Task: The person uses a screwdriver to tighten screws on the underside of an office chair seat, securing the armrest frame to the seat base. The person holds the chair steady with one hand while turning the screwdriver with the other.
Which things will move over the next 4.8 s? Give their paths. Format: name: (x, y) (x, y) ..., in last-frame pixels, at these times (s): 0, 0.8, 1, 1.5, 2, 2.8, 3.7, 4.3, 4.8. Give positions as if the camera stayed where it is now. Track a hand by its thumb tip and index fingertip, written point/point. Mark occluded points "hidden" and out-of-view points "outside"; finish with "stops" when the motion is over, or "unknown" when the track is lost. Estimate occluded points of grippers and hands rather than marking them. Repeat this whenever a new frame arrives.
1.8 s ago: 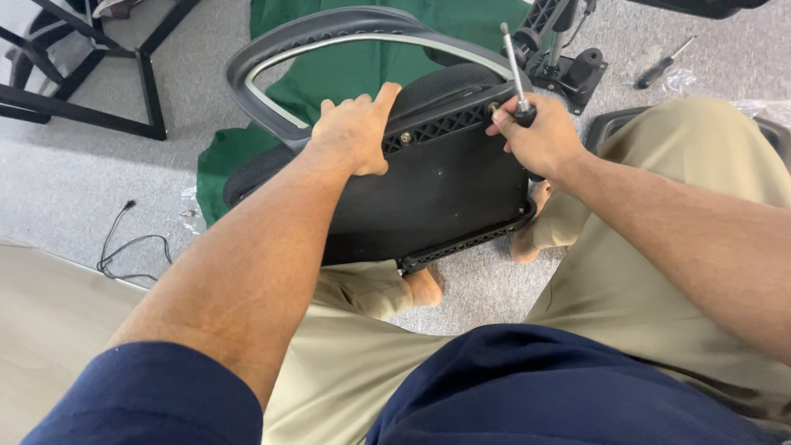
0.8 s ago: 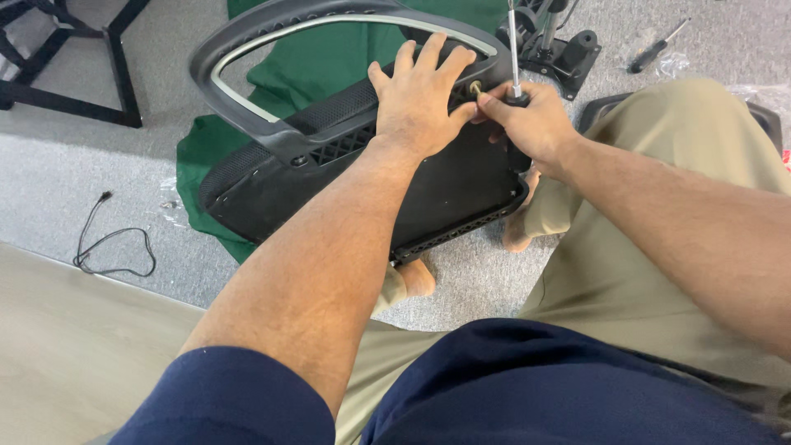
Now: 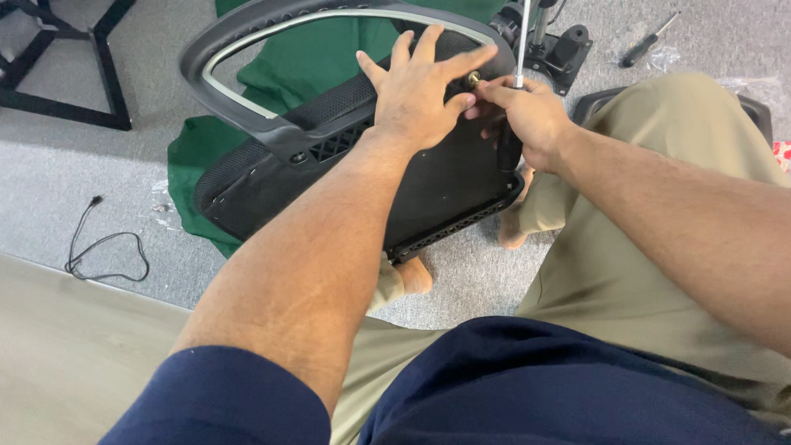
black-handled screwdriver: (519, 82) (511, 122) (490, 120) (483, 121) (490, 119) (484, 115) (459, 99) (455, 96) (464, 89)
black chair seat with armrest: (353, 151) (342, 145) (333, 147) (326, 140) (328, 142) (323, 140) (313, 139) (306, 136) (304, 135)
brass screw: (473, 80) (432, 60) (427, 60) (431, 57) (434, 57) (427, 51) (404, 44) (395, 44) (394, 43)
left hand: (466, 103)/(482, 60) (432, 74)/(432, 59) (426, 73)/(426, 59) (427, 75)/(429, 58) (430, 74)/(432, 60) (424, 68)/(426, 53) (400, 64)/(400, 45) (390, 62)/(390, 45) (382, 63)/(386, 38)
right hand: (487, 88)/(481, 99) (505, 141)/(502, 125) (487, 138)/(486, 113) (477, 135)/(481, 137) (483, 128)/(485, 138) (480, 124)/(483, 135) (455, 108)/(460, 117) (452, 111)/(457, 113) (463, 104)/(472, 90)

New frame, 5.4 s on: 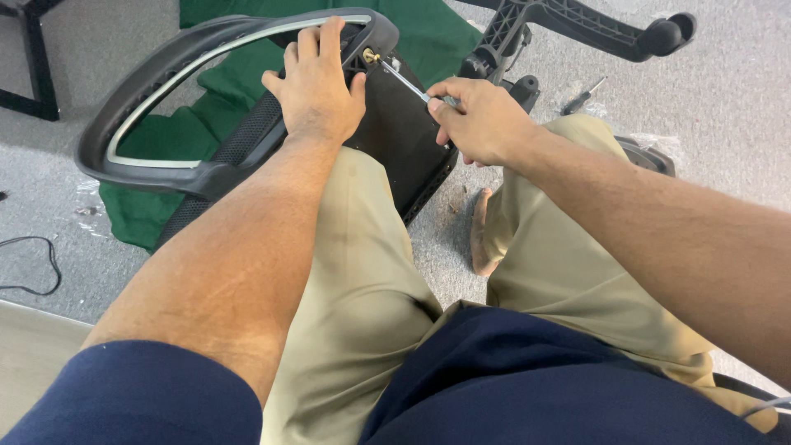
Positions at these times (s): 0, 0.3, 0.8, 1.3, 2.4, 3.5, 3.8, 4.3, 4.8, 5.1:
black-handled screwdriver: (435, 104) (434, 106) (429, 100) (428, 114) (437, 108) (431, 98) (433, 97) (440, 83) stops
left hand: (360, 83)/(338, 18) (358, 93)/(350, 21) (353, 92)/(342, 21) (360, 87)/(324, 19) (362, 82)/(335, 9) (366, 71)/(335, 28) (365, 79)/(334, 29) (370, 74)/(347, 22) stops
right hand: (433, 108)/(434, 106) (434, 129)/(450, 120) (434, 124)/(450, 126) (428, 126)/(436, 144) (438, 124)/(452, 123) (432, 113)/(452, 122) (425, 103)/(435, 125) (440, 91)/(458, 100) (464, 108)/(470, 94) (442, 95)/(454, 97)

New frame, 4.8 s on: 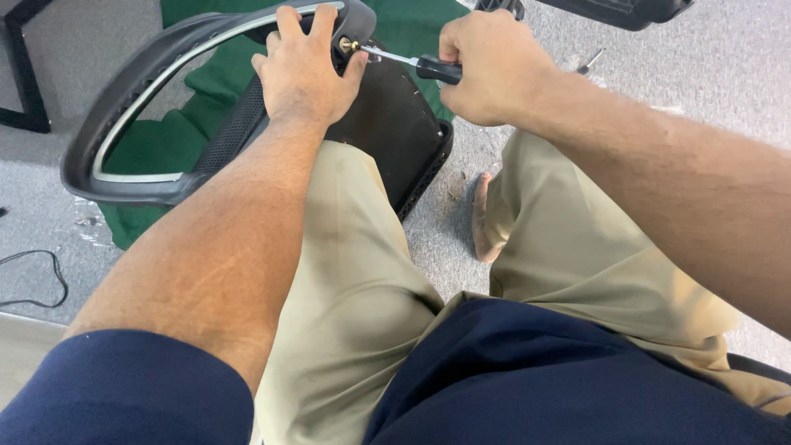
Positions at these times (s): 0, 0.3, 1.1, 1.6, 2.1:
left hand: (358, 62)/(328, 8) (357, 64)/(327, 12) (352, 66)/(329, 16) (352, 62)/(330, 16) (343, 88)/(337, 12)
right hand: (456, 92)/(462, 77) (432, 81)/(445, 81) (430, 92)/(440, 97) (439, 86)/(447, 83) (435, 95)/(443, 97)

